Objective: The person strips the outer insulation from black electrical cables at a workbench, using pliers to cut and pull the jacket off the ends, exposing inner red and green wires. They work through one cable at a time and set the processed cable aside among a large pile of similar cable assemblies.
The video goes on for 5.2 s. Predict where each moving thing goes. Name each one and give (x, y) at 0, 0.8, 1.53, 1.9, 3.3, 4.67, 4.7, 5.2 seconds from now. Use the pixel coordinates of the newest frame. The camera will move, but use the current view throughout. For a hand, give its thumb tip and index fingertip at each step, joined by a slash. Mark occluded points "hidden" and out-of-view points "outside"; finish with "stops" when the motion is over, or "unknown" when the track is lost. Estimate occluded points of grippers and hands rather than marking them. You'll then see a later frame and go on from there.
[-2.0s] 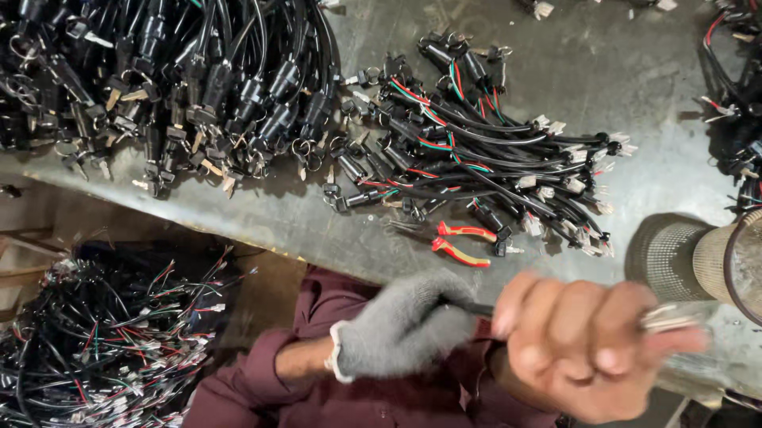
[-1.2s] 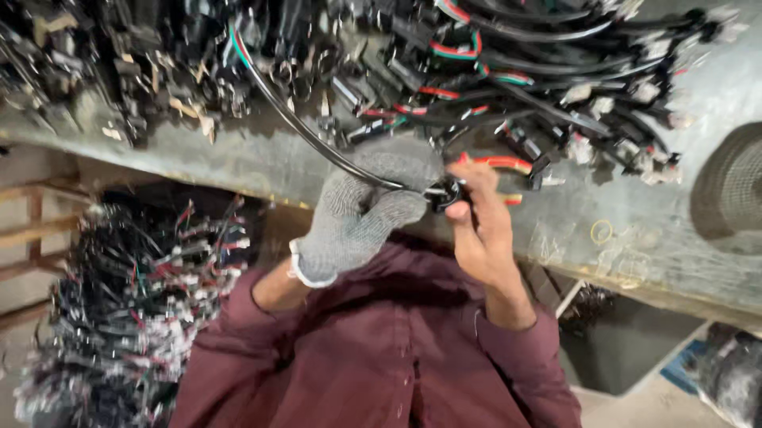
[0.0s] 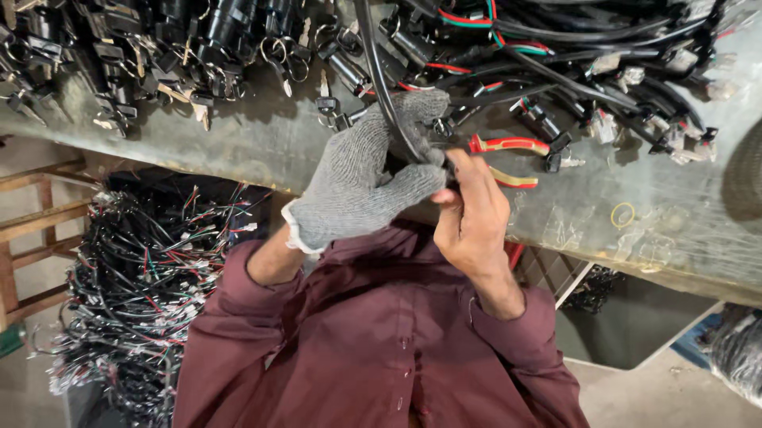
red and yellow pliers: (486, 157) (486, 157) (486, 157) (486, 157) (475, 200) (469, 183) (468, 176) (481, 168)
black cable with key switch: (383, 95) (406, 96) (422, 114) (437, 74) (519, 123) (515, 141) (482, 135) hidden
left hand: (440, 178)/(430, 102) (443, 202)/(432, 141) (453, 229)/(467, 211) (432, 173)/(451, 133) (451, 226)/(444, 152) (425, 213)/(422, 160) (407, 201)/(404, 143) (379, 151)/(386, 110)
right hand: (445, 183)/(448, 151) (453, 192)/(438, 184) (446, 227)/(433, 182) (444, 210)/(479, 161) (459, 200)/(469, 179) (445, 190)/(469, 169) (444, 187)/(471, 162) (484, 133)/(464, 111)

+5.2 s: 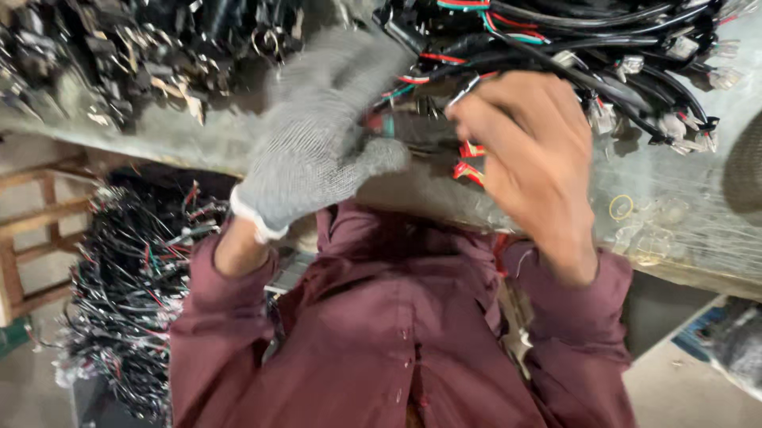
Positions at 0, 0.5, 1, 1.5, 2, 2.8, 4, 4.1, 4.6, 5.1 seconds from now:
black cable with key switch: (458, 101) (570, 168) (372, 210) (548, 302) (457, 88) (357, 117) (441, 91) (426, 112) (311, 173) (381, 65)
left hand: (375, 144)/(381, 102) (422, 203)/(442, 178) (345, 183)/(357, 147) (486, 327)/(500, 290) (417, 185)/(443, 157) (440, 206)/(421, 121) (438, 193)/(430, 118) (438, 209)/(444, 146) (435, 249)/(443, 230) (394, 163)/(403, 132)
right hand: (481, 124)/(460, 103) (554, 192)/(504, 205) (390, 233)/(405, 227) (643, 298)/(597, 293) (468, 161)/(469, 144) (460, 192)/(461, 161) (453, 186)/(436, 172) (449, 199)/(431, 180) (439, 247)/(409, 215) (423, 202)/(467, 146)

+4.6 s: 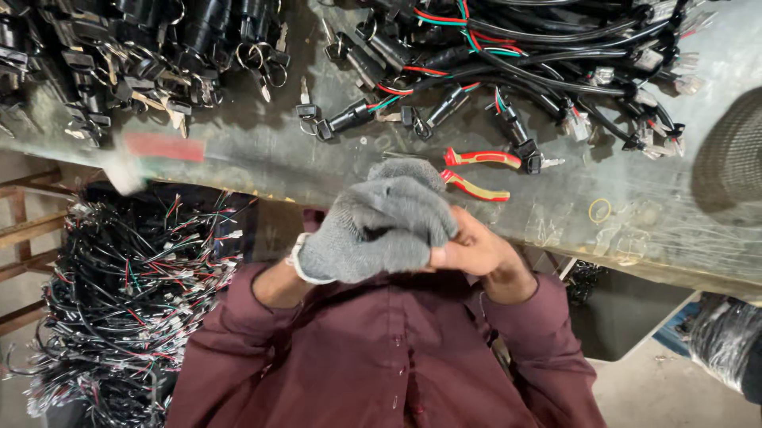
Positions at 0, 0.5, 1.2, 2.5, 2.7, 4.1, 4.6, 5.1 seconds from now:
red and yellow pliers: (461, 169) (461, 169) (457, 203) (458, 234) (448, 217) (456, 154) stops
black cable with key switch: (298, 184) (366, 78) (505, 175) (514, 167) (504, 143) hidden hidden hidden
black cable with key switch: hidden hidden hidden hidden hidden hidden (530, 127) (378, 305)
left hand: (424, 257)/(432, 238) (381, 173)/(388, 142) (392, 239)/(411, 219) (406, 237)/(426, 200) (396, 225)/(423, 192) (248, 46)/outside (445, 226)/(451, 213) (369, 202)/(389, 185)
right hand: (427, 254)/(397, 223) (410, 210)/(452, 154) (426, 185)/(451, 173) (442, 229)/(459, 216) (431, 221)/(449, 200) (465, 58)/(482, 30) (534, 153)/(532, 128) (380, 294)/(369, 274)

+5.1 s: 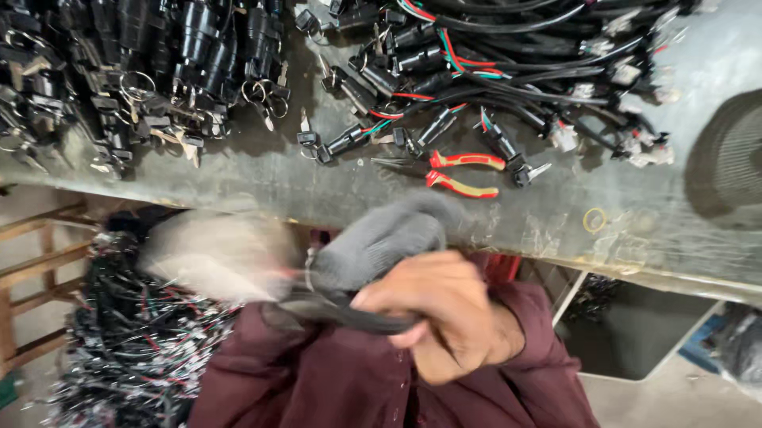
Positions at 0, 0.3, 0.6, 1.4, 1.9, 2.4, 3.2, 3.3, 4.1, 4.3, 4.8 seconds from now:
red and yellow pliers: (445, 171) (445, 171) (445, 171) (445, 171) (445, 171) (445, 171) (445, 171) (445, 171) (445, 171) (445, 171) (453, 190)
black cable with key switch: (381, 321) (375, 219) (372, 218) (533, 287) (365, 171) (314, 171) (316, 151) (324, 172) (366, 109) (394, 84) (497, 134)
left hand: (372, 221)/(391, 204) (294, 213)/(334, 201) (322, 206)/(340, 201) (468, 304)/(475, 285) (422, 216)/(431, 188) (415, 228)/(399, 150) (431, 249)/(438, 214) (428, 248)/(445, 200) (413, 208)/(424, 164) (393, 183)/(402, 145) (439, 248)/(418, 169)
right hand: (379, 307)/(368, 287) (391, 236)/(406, 228) (395, 238)/(410, 234) outside/(704, 295) (459, 208)/(448, 184) (445, 224)/(436, 189) (442, 242)/(425, 207) (427, 218)/(415, 186) (432, 208)/(450, 175) (429, 193)/(461, 147) (457, 195)/(449, 171)

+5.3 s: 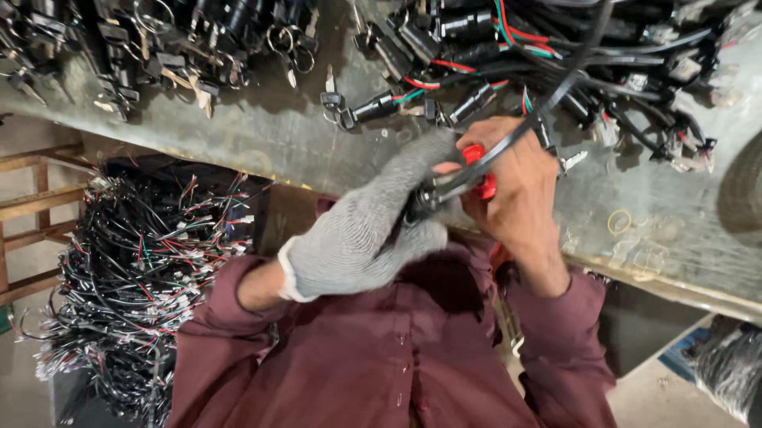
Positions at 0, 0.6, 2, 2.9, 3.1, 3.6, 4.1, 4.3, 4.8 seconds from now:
red and yellow pliers: (477, 174) (472, 202) (483, 143) stops
black cable with key switch: (524, 128) (523, 112) hidden hidden hidden hidden hidden hidden hidden
black cable with key switch: hidden hidden hidden (514, 158) (517, 131) (385, 303) (399, 202) (498, 285) (545, 261)
left hand: (442, 235)/(439, 145) (412, 234)/(422, 177) (336, 60)/outside (425, 194)/(436, 100) (440, 222)/(444, 204) (385, 200)/(395, 181) (408, 238)/(430, 220) (454, 308)/(462, 277) (447, 280)/(460, 274)
right hand: (455, 175)/(468, 153) (444, 202)/(479, 192) outside (552, 148)/(547, 125) (561, 151)/(559, 119) (386, 299)/(381, 278) (457, 243)/(442, 208) outside/(586, 324) outside

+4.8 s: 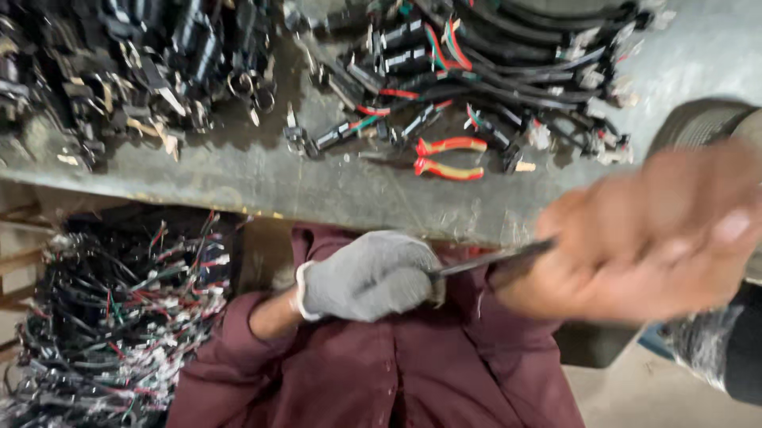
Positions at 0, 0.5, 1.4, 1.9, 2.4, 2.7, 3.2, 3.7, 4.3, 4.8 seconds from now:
red and yellow pliers: (432, 158) (432, 158) (432, 158) (432, 158) (432, 158) (432, 158) (432, 158) (443, 199) (437, 206) (440, 216)
black cable with key switch: (506, 254) (315, 196) (324, 140) (392, 104) (297, 233) (367, 135) (367, 87) (481, 153) (469, 130) (478, 139)
left hand: (424, 287)/(436, 280) (399, 196)/(398, 180) (402, 208)/(395, 141) (410, 225)/(407, 153) (394, 275)/(413, 245) (404, 229)/(414, 213) (375, 182)/(381, 158) (408, 226)/(416, 180) (412, 245)/(408, 172) (396, 245)/(404, 190)
right hand: outside/(681, 195) (416, 208)/(412, 175) (417, 210)/(422, 179) (431, 208)/(411, 190) (408, 264)/(369, 221) (405, 236)/(397, 197) (412, 192)/(439, 143) (434, 210)/(432, 196) (423, 209)/(427, 185) (427, 223)/(448, 206)

